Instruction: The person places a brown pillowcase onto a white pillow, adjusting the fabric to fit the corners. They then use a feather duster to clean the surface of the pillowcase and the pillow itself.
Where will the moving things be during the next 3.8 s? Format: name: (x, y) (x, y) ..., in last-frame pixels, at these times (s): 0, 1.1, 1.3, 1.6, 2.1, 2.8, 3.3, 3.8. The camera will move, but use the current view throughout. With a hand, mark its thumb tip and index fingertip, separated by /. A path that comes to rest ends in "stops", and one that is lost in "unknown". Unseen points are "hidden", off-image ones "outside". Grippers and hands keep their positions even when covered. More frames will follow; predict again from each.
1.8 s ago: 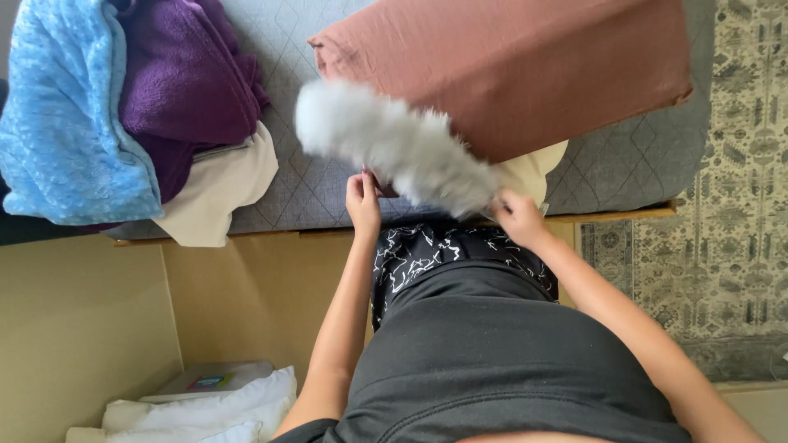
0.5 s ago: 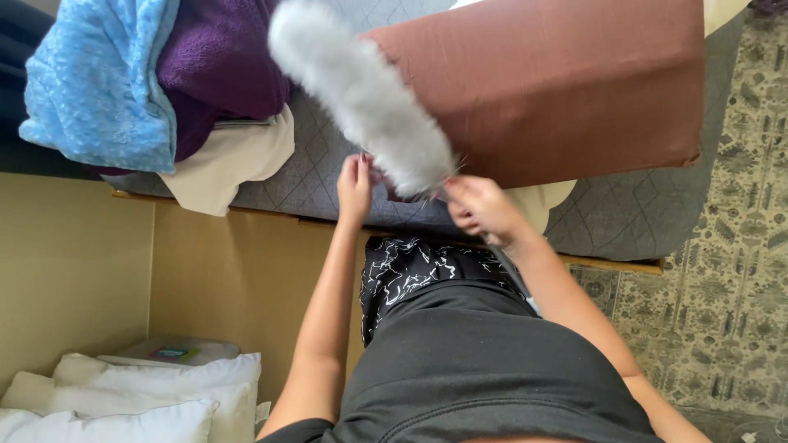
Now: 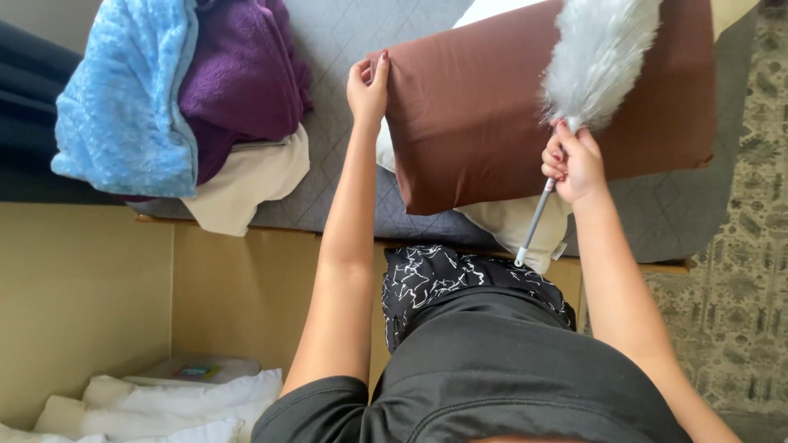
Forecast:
grey feather duster: (597, 64) (606, 64) (608, 61) (601, 63) (597, 69) (431, 92) (718, 135) (459, 157)
pillow in brown pillowcase: (529, 105) (538, 105) (533, 104) (533, 104) (533, 105) (551, 98) (523, 98) (545, 92)
left hand: (381, 56)/(374, 61) (367, 44)/(354, 47) (370, 41)/(363, 40) (333, 26)/(339, 25) (382, 84)/(379, 105) (403, 182)/(404, 176) (398, 175)/(406, 188) (452, 153)/(431, 123)
right hand: (565, 122)/(557, 126) (568, 136)/(563, 135) (568, 134)/(564, 136) (564, 134)/(562, 135) (561, 133)/(559, 135) (502, 163)/(500, 167) (643, 219)/(633, 219) (550, 217)/(551, 218)

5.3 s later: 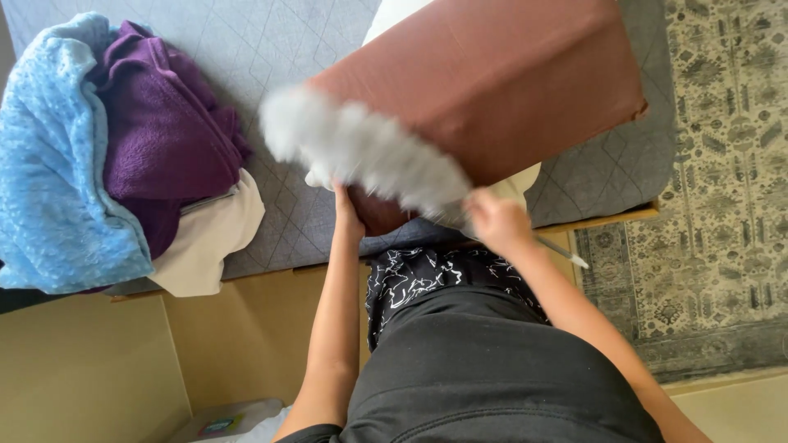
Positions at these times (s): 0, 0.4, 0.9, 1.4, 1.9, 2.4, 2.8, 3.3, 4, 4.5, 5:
grey feather duster: (373, 154) (588, 73) (669, 113) (597, 95) (393, 102) (648, 79) (620, 42) outside (698, 65) (445, 59) outside
pillow in brown pillowcase: (474, 96) (458, 108) (453, 100) (447, 103) (468, 91) (449, 99) (451, 65) outside (450, 62) (486, 25) (446, 58)
left hand: (334, 170)/(357, 165) (332, 167)/(343, 164) (331, 160)/(341, 161) (332, 161)/(345, 161) (330, 158)/(344, 160) (330, 156)/(340, 150) (379, 136)/(362, 126) (442, 37)/(404, 14) (357, 152)/(355, 131) (380, 152)/(386, 164) (381, 181)/(386, 194)
right hand: (472, 201)/(474, 200) (555, 145)/(547, 153) (597, 202)/(588, 203) (568, 174)/(553, 189) (448, 183)/(450, 185) (591, 131)/(573, 148) (556, 126)/(551, 135) (572, 62)/(568, 82) (619, 125)/(610, 145) (509, 136)/(513, 158) (606, 15)/(599, 42)

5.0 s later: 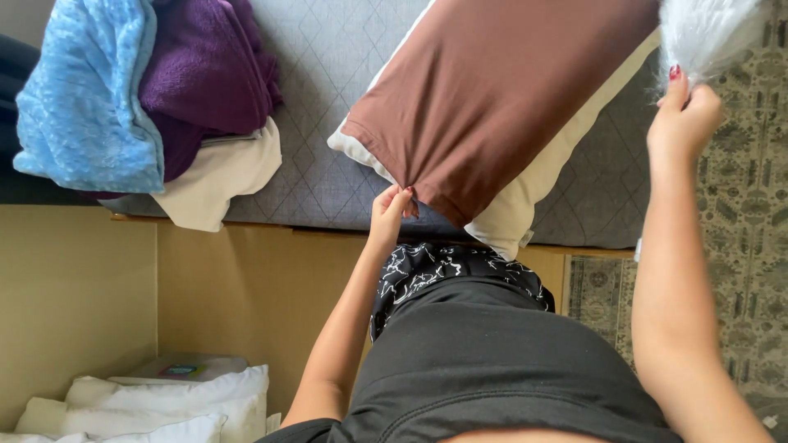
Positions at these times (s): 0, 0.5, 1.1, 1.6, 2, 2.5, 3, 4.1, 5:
grey feather duster: (702, 37) (653, 51) (392, 138) (378, 140) (404, 161) (638, 109) (677, 99) (454, 130) (650, 36)
pillow in brown pillowcase: (499, 89) (495, 96) (508, 83) (511, 80) (504, 84) (481, 100) (494, 99) (538, 79) (515, 107)
left hand: (407, 191)/(409, 204) (408, 192)/(406, 208) (413, 191)/(421, 200) (417, 201)/(422, 203) (414, 196)/(420, 199) (416, 190)/(424, 194) (419, 205)/(416, 219) (440, 216)/(428, 232) (436, 219)/(426, 234)
right hand: (661, 83)/(648, 107) (661, 87)/(642, 117) (493, 192)/(502, 195) (485, 186)/(495, 188) (501, 215)/(506, 219) (584, 188)/(575, 196) (649, 169)/(632, 179) (552, 145)/(554, 144) (652, 67)/(643, 69)

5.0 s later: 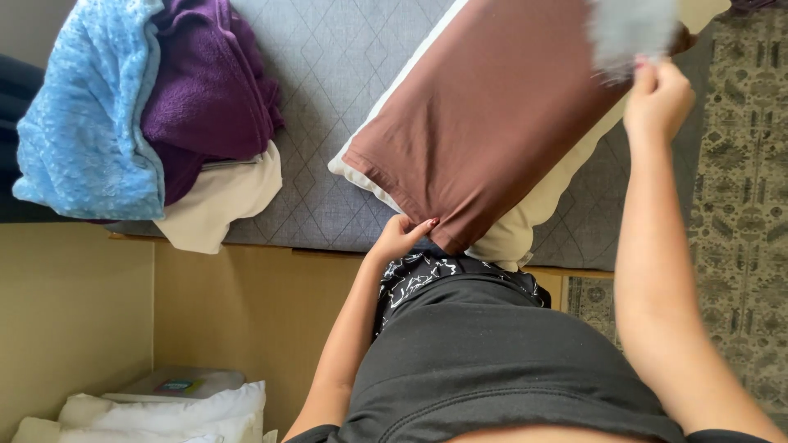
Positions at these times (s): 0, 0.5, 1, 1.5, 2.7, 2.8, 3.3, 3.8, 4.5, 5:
grey feather duster: (632, 37) (661, 79) (644, 86) hidden (654, 17) stops
pillow in brown pillowcase: (505, 111) (498, 108) (471, 90) (555, 117) (482, 115) (488, 111) (500, 101) (508, 81) outside outside
left hand: (431, 224)/(421, 238) (410, 191)/(391, 183) (404, 145)/(364, 117) (469, 185)/(458, 170) (440, 244)/(424, 252) (411, 251)/(397, 252) (372, 171)/(377, 164) (405, 157)/(410, 156) (317, 47)/(322, 70) (314, 67)/(285, 71)
right hand: (638, 68)/(629, 70) (579, 142)/(575, 138) (546, 135)/(554, 132) (591, 124)/(601, 112) (530, 167)/(540, 178) (532, 170)/(538, 180) (536, 196)/(538, 192) (540, 191)/(539, 181) (494, 43)/(489, 39) (410, 117)/(410, 111)

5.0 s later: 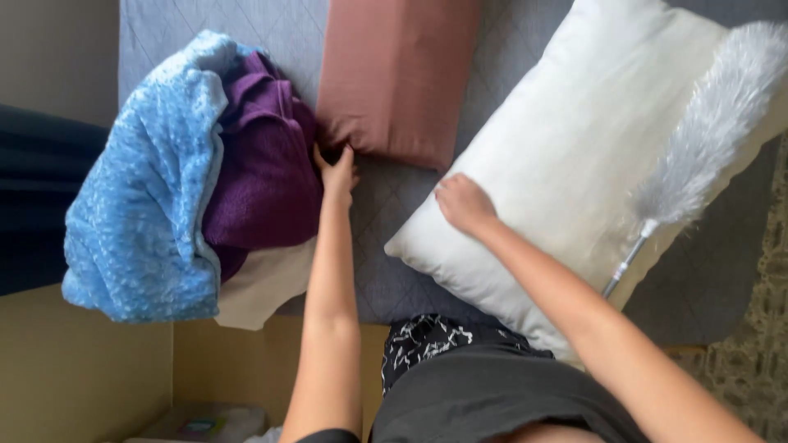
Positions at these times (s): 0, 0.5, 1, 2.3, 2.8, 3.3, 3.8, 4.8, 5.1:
grey feather duster: (708, 133) (708, 133) (694, 167) outside (566, 209) (513, 218) outside (733, 179) (715, 178)
pillow in brown pillowcase: (396, 68) (393, 144) stops
white pillow: (585, 166) (593, 170) (579, 191) (551, 228) (584, 247) stops
left hand: (350, 148)/(323, 148) (427, 209)/(430, 216) (436, 218)/(423, 220) (419, 261)/(397, 246) (497, 289)/(429, 238) (496, 289)/(433, 237) (487, 239)/(452, 210) (459, 187)/(460, 184) (369, 265)/(373, 260)
right hand: (440, 197)/(440, 190) (444, 230)/(441, 214) (575, 257)/(620, 253) (681, 313)/(659, 323) (642, 315)/(637, 316) (654, 315)/(652, 308) (758, 288)/(745, 285) (687, 267)/(669, 267) (683, 261)/(665, 263)

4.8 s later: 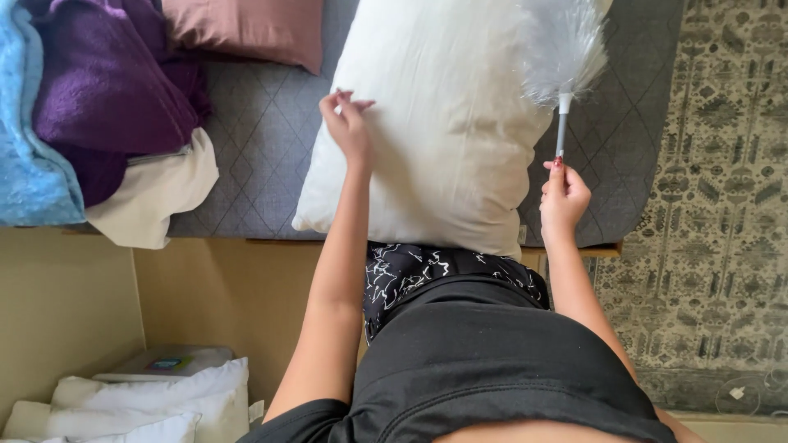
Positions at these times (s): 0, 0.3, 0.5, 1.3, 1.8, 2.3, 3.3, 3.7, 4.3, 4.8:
grey feather duster: (564, 52) (556, 50) (545, 47) (428, 66) (308, 189) (366, 130) (314, 112) (585, 70) (376, 40) outside
white pillow: (443, 117) (443, 117) (443, 117) (443, 117) (391, 124) (390, 93) (402, 102) (403, 115) (441, 101) (441, 101)
left hand: (345, 97)/(347, 95) (268, 191)/(273, 187) (253, 280)/(257, 278) (262, 243)/(282, 239) (325, 212)/(325, 208) (328, 189)/(355, 190) (371, 195)/(377, 198) (364, 219)/(363, 228) (456, 188)/(408, 114) (462, 204)/(416, 125)
right hand: (556, 164)/(543, 166) (552, 158)/(539, 162) (547, 151)/(537, 152) (505, 152)/(497, 150) (448, 233)/(445, 229) (461, 240)/(460, 237) (460, 209)/(469, 216) (573, 175)/(562, 188) (518, 155)/(512, 167) (563, 89)/(550, 107)

